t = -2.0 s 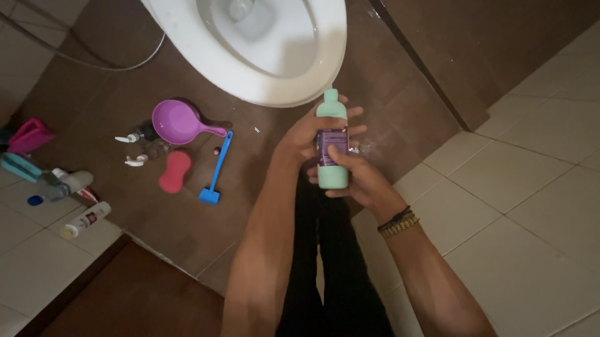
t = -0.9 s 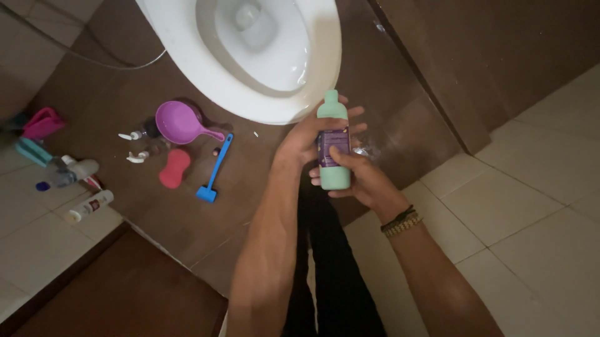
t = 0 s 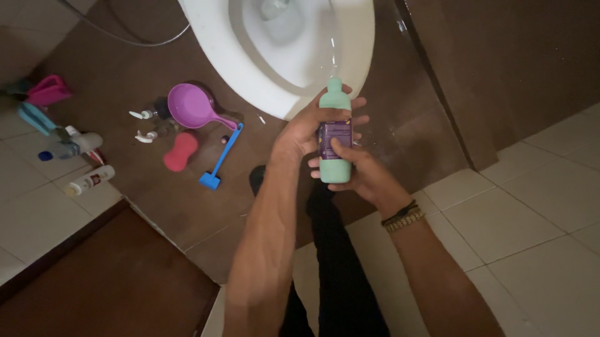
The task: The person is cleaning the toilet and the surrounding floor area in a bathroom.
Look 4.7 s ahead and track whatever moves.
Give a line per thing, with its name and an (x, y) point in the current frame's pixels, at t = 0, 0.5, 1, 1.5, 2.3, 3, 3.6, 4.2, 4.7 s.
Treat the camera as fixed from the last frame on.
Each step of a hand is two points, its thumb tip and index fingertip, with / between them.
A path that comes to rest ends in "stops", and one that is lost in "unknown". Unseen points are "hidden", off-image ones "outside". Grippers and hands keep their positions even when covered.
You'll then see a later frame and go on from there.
mint green cleaner bottle with purple label: (335, 134) (331, 135) (319, 148) (304, 162) (303, 170) (300, 173) (295, 176) (289, 175) (288, 180)
left hand: (346, 114)/(348, 89) (343, 115)/(347, 91) (331, 129)/(337, 106) (317, 146)/(325, 127) (315, 155)/(326, 138) (312, 159)/(322, 142) (306, 161)/(317, 145) (300, 160)/(309, 141) (296, 163)/(304, 144)
right hand: (335, 139)/(319, 148) (331, 140)/(315, 148) (316, 153)/(301, 158) (301, 166)/(286, 169) (299, 175)/(285, 179) (297, 177)/(280, 183) (292, 179)/(279, 184) (286, 179)/(274, 186) (285, 185)/(273, 191)

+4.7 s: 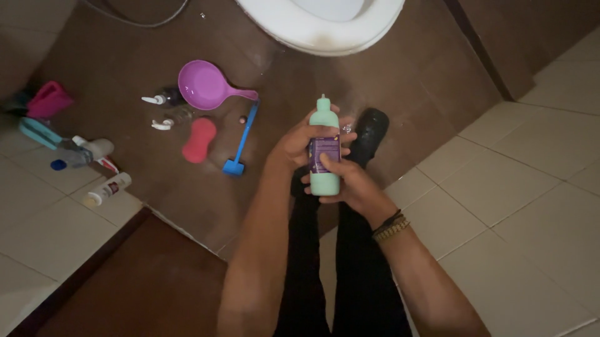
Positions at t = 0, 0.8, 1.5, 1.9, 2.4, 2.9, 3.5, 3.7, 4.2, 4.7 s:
mint green cleaner bottle with purple label: (324, 150) (333, 151) (340, 150) (339, 150) (337, 145) (331, 127) (330, 118) (330, 117) (336, 111) (333, 111)
left hand: (332, 131)/(336, 111) (338, 131)/(340, 108) (343, 130)/(343, 105) (342, 131)/(341, 106) (339, 124)/(337, 100) (332, 106)/(331, 81) (329, 96)/(326, 72) (330, 93)/(326, 70) (338, 87)/(333, 61) (337, 88)/(336, 63)
right hand: (325, 153)/(309, 163) (335, 156)/(320, 167) (342, 156)/(328, 168) (342, 157)/(330, 166) (338, 151)/(327, 162) (333, 133)/(323, 148) (332, 122)/(322, 138) (332, 122)/(322, 138) (339, 115)/(326, 129) (335, 117)/(322, 131)

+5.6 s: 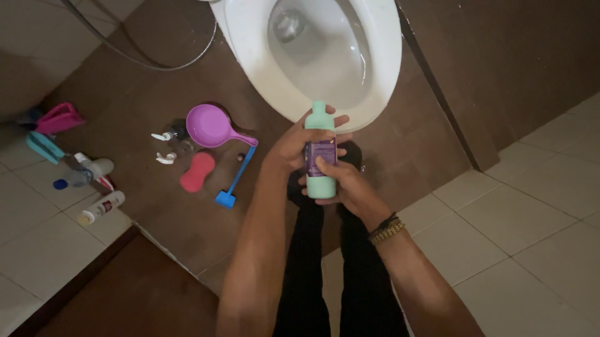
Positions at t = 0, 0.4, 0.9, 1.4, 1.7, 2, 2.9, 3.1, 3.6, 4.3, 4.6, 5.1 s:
mint green cleaner bottle with purple label: (321, 153) (330, 145) (342, 116) (340, 102) (337, 93) (335, 81) (300, 106) (292, 121) (260, 171) (226, 204) (225, 206) (221, 201)
left hand: (328, 135)/(333, 111) (338, 132)/(341, 101) (366, 116)/(336, 70) (352, 108)/(328, 56) (356, 106)/(323, 45) (350, 99)/(329, 49) (318, 114)/(290, 93) (312, 129)/(282, 111) (282, 177)/(248, 166) (244, 206)/(213, 205) (236, 213)/(214, 206) (235, 203)/(211, 201)
right hand: (320, 157)/(307, 167) (329, 156)/(319, 157) (340, 141)/(342, 133) (342, 134)/(338, 108) (340, 107)/(336, 70) (332, 90)/(334, 52) (317, 104)/(296, 76) (306, 115)/(282, 93) (275, 162)/(251, 149) (248, 190)/(226, 194) (244, 193)/(222, 196) (235, 192)/(214, 195)

